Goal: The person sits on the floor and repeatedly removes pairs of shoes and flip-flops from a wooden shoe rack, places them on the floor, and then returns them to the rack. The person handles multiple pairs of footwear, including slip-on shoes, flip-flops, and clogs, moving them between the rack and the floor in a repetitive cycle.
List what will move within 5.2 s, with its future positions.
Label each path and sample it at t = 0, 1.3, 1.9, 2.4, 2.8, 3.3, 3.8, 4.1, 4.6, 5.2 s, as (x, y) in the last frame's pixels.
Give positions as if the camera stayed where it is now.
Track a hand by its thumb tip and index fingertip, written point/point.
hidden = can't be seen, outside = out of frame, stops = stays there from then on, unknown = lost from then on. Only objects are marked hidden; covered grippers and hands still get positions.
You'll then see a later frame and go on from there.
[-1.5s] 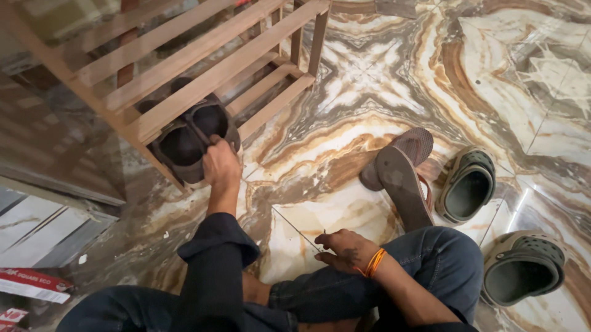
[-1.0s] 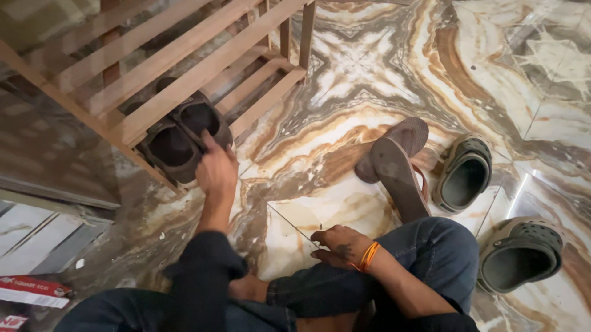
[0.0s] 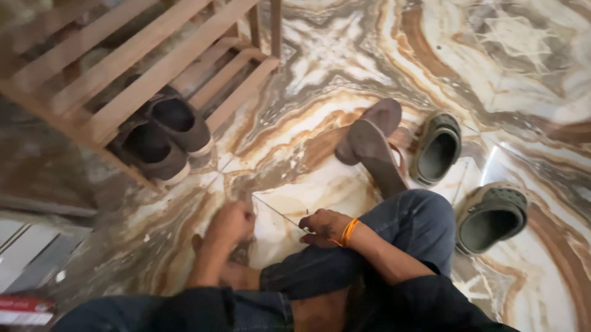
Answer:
brown flip-flop: (377, 159) (377, 159) (377, 159) (288, 187) (250, 207) (254, 200) stops
brown flip-flop: (375, 124) (368, 127) (351, 161) (339, 180) (308, 186) (289, 186) stops
left hand: (250, 221)/(250, 216) (280, 227)/(278, 227) (274, 207)/(267, 202) (275, 194)/(267, 193) (240, 218)/(229, 209) (250, 209)/(239, 207) (245, 208)/(235, 199) stops
right hand: (304, 242)/(305, 230) (358, 128)/(363, 117) (365, 154)/(373, 146) (353, 175)/(356, 171) (326, 176)/(325, 175) (309, 186)/(313, 177) stops

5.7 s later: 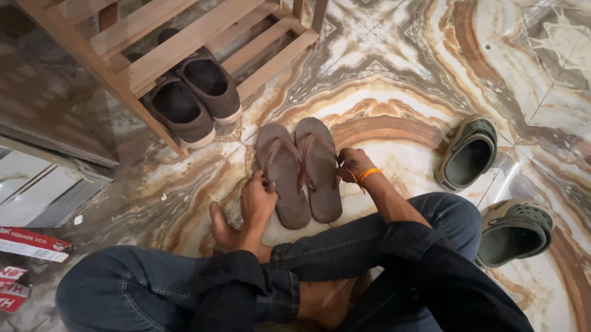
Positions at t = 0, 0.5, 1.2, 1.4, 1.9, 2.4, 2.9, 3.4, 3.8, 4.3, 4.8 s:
brown flip-flop: (284, 175) (280, 171) (289, 170) (296, 170) (302, 153) (287, 71) (262, 58) (256, 53) (261, 60) (262, 62) (262, 69)
brown flip-flop: (319, 170) (316, 163) (322, 156) (326, 154) (325, 127) (306, 38) (295, 38) (295, 38) (295, 38) (295, 38) (300, 49)
left hand: (272, 184)/(262, 171) (266, 180)/(259, 165) (277, 190)/(280, 164) (282, 194)/(288, 166) (288, 212)/(273, 182) (284, 202)/(277, 186) (284, 203)/(277, 183) (284, 204)/(277, 187) stops
right hand: (339, 171)/(340, 164) (334, 164)/(338, 155) (308, 169)/(316, 167) (316, 164)/(322, 164) (317, 137)/(322, 140) (297, 45)/(301, 48) (271, 114)/(274, 101) (262, 80)/(258, 61) (253, 85)/(248, 73) (259, 85)/(248, 60) (267, 65)/(271, 53)

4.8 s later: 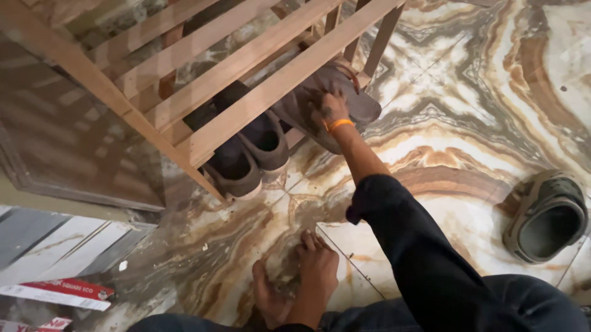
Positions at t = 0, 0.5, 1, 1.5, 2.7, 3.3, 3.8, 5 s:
brown flip-flop: (307, 113) (338, 165) (372, 223) (355, 229) (363, 231) (357, 225) (367, 177) (331, 97)
brown flip-flop: (348, 95) (367, 161) (401, 227) (398, 223) (395, 227) (408, 228) (411, 166) (374, 84)
left hand: (325, 267)/(317, 238) (323, 271)/(313, 237) (330, 219)/(326, 202) (333, 222)/(322, 211) (341, 230)/(332, 227) (332, 224)/(322, 216) (340, 182)/(330, 178) (356, 236)/(346, 211)
right hand: (312, 109)/(317, 97) (355, 167)/(358, 161) (417, 220)/(431, 220) (411, 214)/(419, 215) (402, 225)/(409, 220) (407, 223)/(411, 215) (422, 166)/(420, 159) (350, 150)/(356, 135)

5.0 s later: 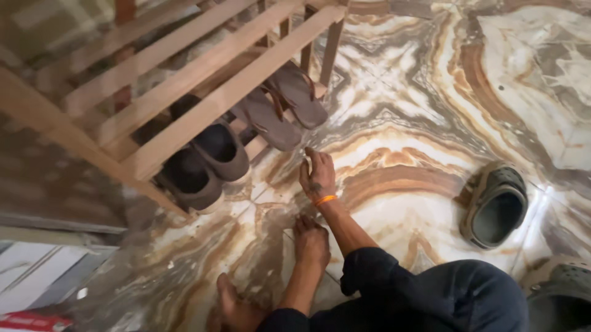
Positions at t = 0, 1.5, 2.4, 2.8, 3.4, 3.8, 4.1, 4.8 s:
green and beige clog: (496, 205) (496, 205) (486, 208) (481, 209) (445, 193) (322, 177) (278, 212) (284, 211)
green and beige clog: (559, 295) outside outside outside outside outside outside (571, 266)
left hand: (319, 244)/(309, 221) (326, 248)/(309, 217) (311, 281)/(309, 245) (310, 284)/(308, 246) (314, 283)/(310, 246) (312, 244)/(290, 229) (260, 239)/(248, 221) (261, 245)/(246, 221)
right hand: (304, 162)/(308, 148) (508, 216)/(563, 211) (484, 204)/(523, 215) (484, 206)/(507, 206) (464, 190)/(473, 196) (348, 197)/(358, 171) (346, 224)/(345, 195) (539, 239)/(569, 235)

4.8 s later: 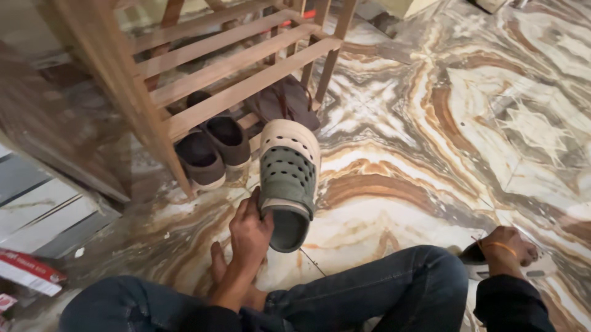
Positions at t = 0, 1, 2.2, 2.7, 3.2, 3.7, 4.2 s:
green and beige clog: (288, 183) (275, 180) (300, 216) (315, 224) (325, 213) stops
green and beige clog: (508, 261) (341, 179) (361, 178) (295, 184) (297, 202) (297, 213) (309, 209)
left hand: (266, 209)/(258, 187) (265, 210)/(254, 195) (294, 221)/(281, 227) (262, 211)/(242, 187) (261, 217)/(244, 200) (278, 228)/(268, 221) (286, 221)/(278, 197)
right hand: (485, 240)/(508, 238) (355, 193)/(362, 175) (381, 180)/(393, 170) (304, 219)/(326, 172) (339, 203)/(343, 206) (336, 211)/(342, 211) (333, 208)/(335, 188)

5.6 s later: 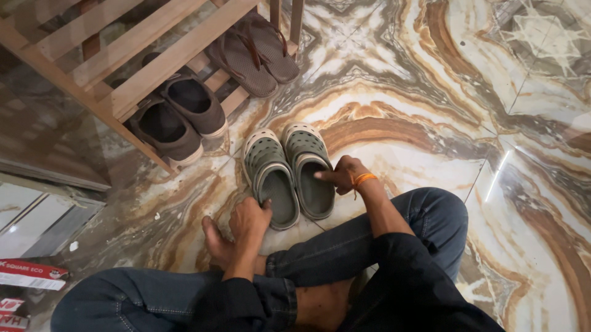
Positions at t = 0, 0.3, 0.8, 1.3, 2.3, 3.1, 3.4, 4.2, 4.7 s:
green and beige clog: (309, 171) (308, 171) (309, 169) (301, 124) (302, 112) (185, 5) outside outside outside
green and beige clog: (271, 178) (270, 178) (271, 176) (250, 135) (245, 128) (105, 23) (87, 27) (84, 22) (76, 26)
left hand: (271, 201)/(256, 210) (270, 202)/(256, 210) (269, 201)/(260, 210) (255, 180)/(249, 187) (250, 176)/(243, 177) (111, 45)/(109, 63) (131, 81)/(121, 80) (146, 95)/(129, 67) (136, 92)/(118, 71)
right hand: (317, 176)/(335, 183) (323, 185)/(336, 183) (332, 183)/(336, 180) (324, 156)/(322, 144) (323, 148)/(324, 135) (212, 0)/outside outside (198, 50)/(198, 28) (195, 46)/(198, 14)

